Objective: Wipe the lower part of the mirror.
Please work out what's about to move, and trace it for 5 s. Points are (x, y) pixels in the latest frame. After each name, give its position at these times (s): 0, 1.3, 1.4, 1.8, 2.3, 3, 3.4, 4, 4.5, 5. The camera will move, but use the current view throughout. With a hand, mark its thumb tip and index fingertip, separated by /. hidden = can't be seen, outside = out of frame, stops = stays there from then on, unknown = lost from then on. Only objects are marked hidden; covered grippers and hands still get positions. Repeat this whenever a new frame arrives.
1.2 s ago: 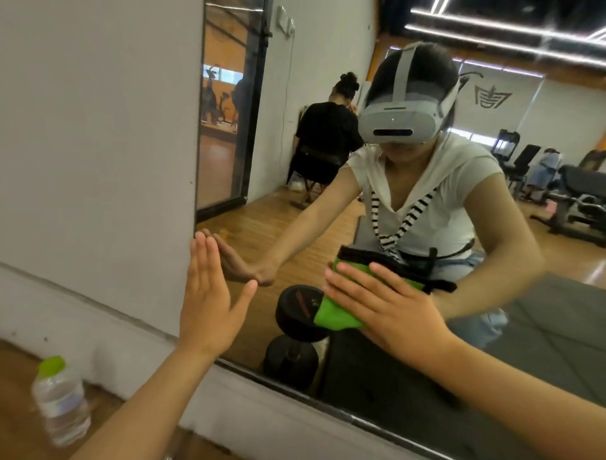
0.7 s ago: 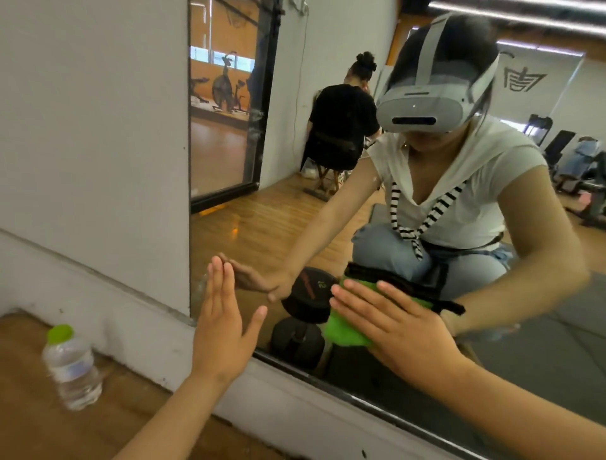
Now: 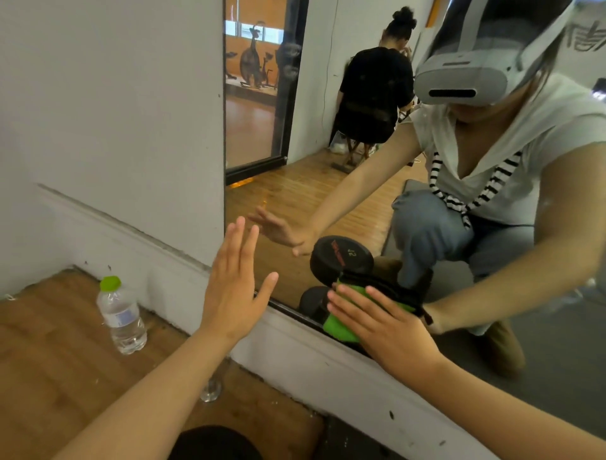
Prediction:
green cloth with black trim: (365, 309) (248, 259) (266, 253) (255, 158) (262, 205) (391, 186) (412, 262) (223, 376) outside outside
left hand: (277, 270)/(253, 224) (226, 213)/(248, 177) (227, 215)/(243, 175) (251, 257)/(219, 230) (269, 266)/(228, 243) (330, 250)/(284, 215) (361, 271)/(340, 224) (177, 355)/(201, 330) outside/(158, 456) outside
right hand: (374, 332)/(337, 292) (242, 276)/(210, 253) (272, 274)/(237, 245) (242, 185)/(229, 147) (257, 233)/(228, 210) (365, 218)/(350, 173) (410, 258)/(392, 226) (273, 301)/(252, 304) outside/(170, 436) (146, 456)/(151, 444)

